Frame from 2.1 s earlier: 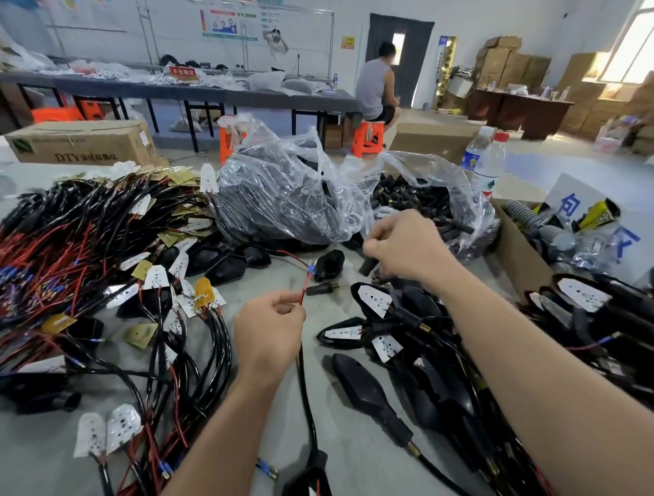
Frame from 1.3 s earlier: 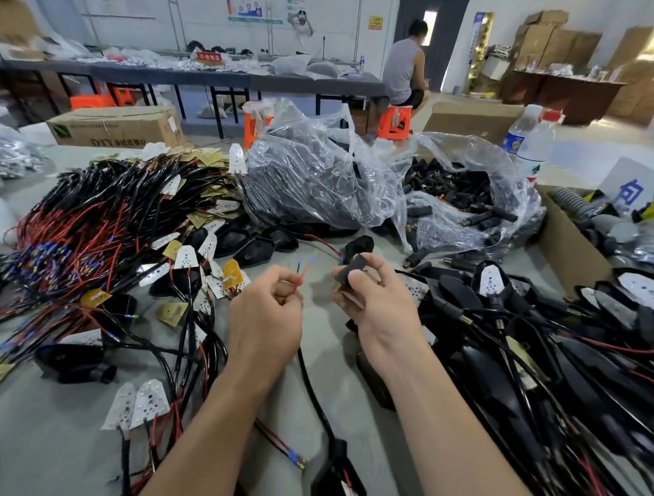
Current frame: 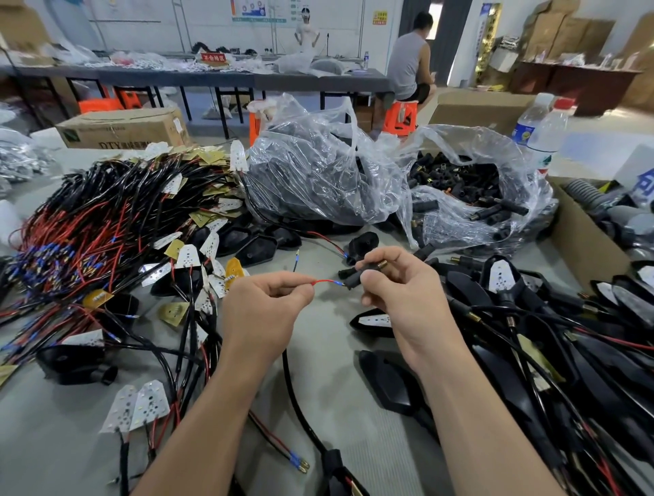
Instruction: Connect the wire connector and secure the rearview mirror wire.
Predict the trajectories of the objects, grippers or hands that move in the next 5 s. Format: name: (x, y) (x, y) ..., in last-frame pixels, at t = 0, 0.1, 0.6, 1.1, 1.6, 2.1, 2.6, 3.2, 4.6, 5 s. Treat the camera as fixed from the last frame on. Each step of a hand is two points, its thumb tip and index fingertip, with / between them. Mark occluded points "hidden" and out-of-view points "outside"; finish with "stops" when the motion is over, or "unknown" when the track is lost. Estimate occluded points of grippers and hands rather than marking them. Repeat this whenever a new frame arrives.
black mirror-shaped housing with LED board and cable: (335, 473) (335, 474) (341, 488) (339, 482) (356, 482) (355, 489) (355, 483) (370, 470) (372, 476) (375, 477)
black rubber connector stem with brass thread: (358, 277) (357, 273) (357, 273) (343, 280) (353, 277) (339, 289) (353, 279) (357, 274) (352, 276) (348, 277)
left hand: (311, 285)/(314, 276) (316, 290)/(322, 284) (328, 305)/(328, 304) (329, 296)/(329, 294) (295, 267)/(312, 267) (309, 282)/(311, 276) (300, 274)/(314, 272) (317, 292)/(326, 295) (322, 286)/(320, 279) (327, 290)/(326, 294)
right hand: (362, 278)/(364, 262) (363, 276)/(367, 260) (359, 278)/(370, 256) (361, 268)/(349, 264) (372, 261)/(362, 262) (352, 269)/(344, 272) (372, 264)/(363, 267) (380, 263)/(367, 261) (371, 263)/(363, 264) (367, 265)/(359, 264)

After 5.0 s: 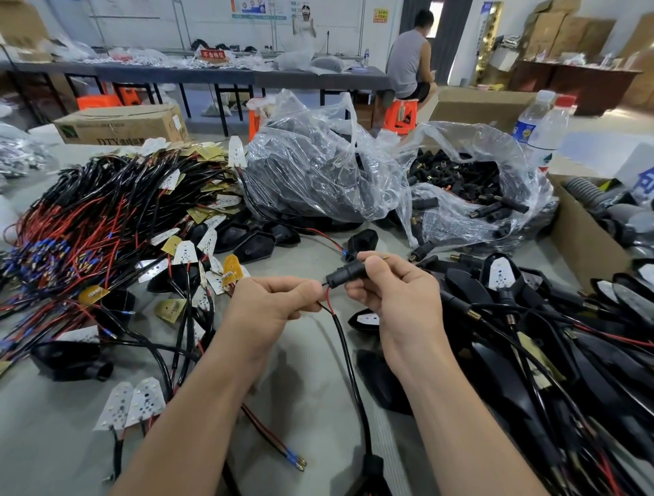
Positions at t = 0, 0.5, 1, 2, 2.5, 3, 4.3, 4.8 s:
black mirror-shaped housing with LED board and cable: (372, 475) (355, 476) (372, 482) (323, 388) (330, 334) (323, 310) (325, 288) (322, 282)
black rubber connector stem with brass thread: (346, 273) (341, 276) (349, 280) (337, 276) (392, 253) (384, 259) (385, 260) (391, 261)
left hand: (324, 286)/(324, 290) (323, 278)/(336, 278) (341, 287)/(349, 313) (329, 287)/(344, 300) (348, 357)/(359, 318) (346, 335)/(344, 297) (322, 301)/(320, 272) (314, 276)/(307, 290)
right hand: (365, 261)/(357, 260) (358, 266)/(360, 266) (373, 225)/(370, 232) (337, 270)/(323, 282) (400, 249)/(392, 241) (390, 257)/(386, 248) (356, 276)/(365, 261) (362, 275)/(371, 263)

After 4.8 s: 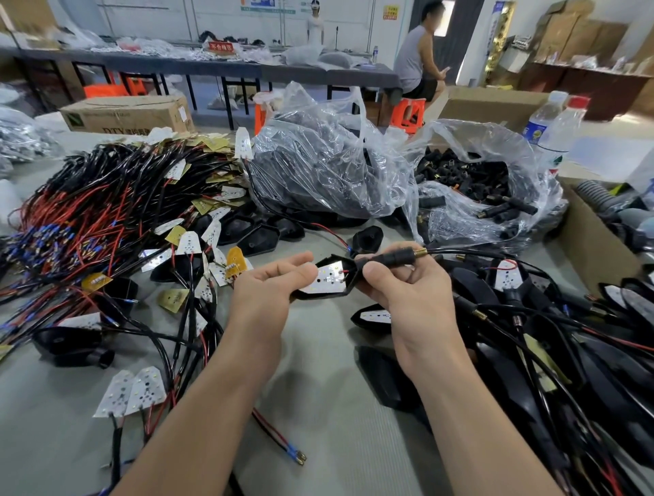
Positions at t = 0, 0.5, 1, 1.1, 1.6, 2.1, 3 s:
black mirror-shaped housing with LED board and cable: (327, 277) (315, 273) (313, 269) (313, 269) (307, 272) (313, 271) (394, 238)
black rubber connector stem with brass thread: (396, 258) (377, 262) (374, 260) (375, 259) (370, 267) (361, 268) (461, 229)
left hand: (319, 271)/(311, 285) (305, 267)/(314, 267) (301, 258)/(313, 267) (300, 258)/(314, 269) (294, 257)/(314, 263) (301, 258)/(318, 260) (387, 247)/(403, 238)
right hand: (367, 271)/(377, 259) (370, 265)/(369, 255) (374, 268)/(366, 264) (373, 269)/(369, 264) (370, 285)/(370, 268) (352, 284)/(355, 266) (527, 205)/(496, 238)

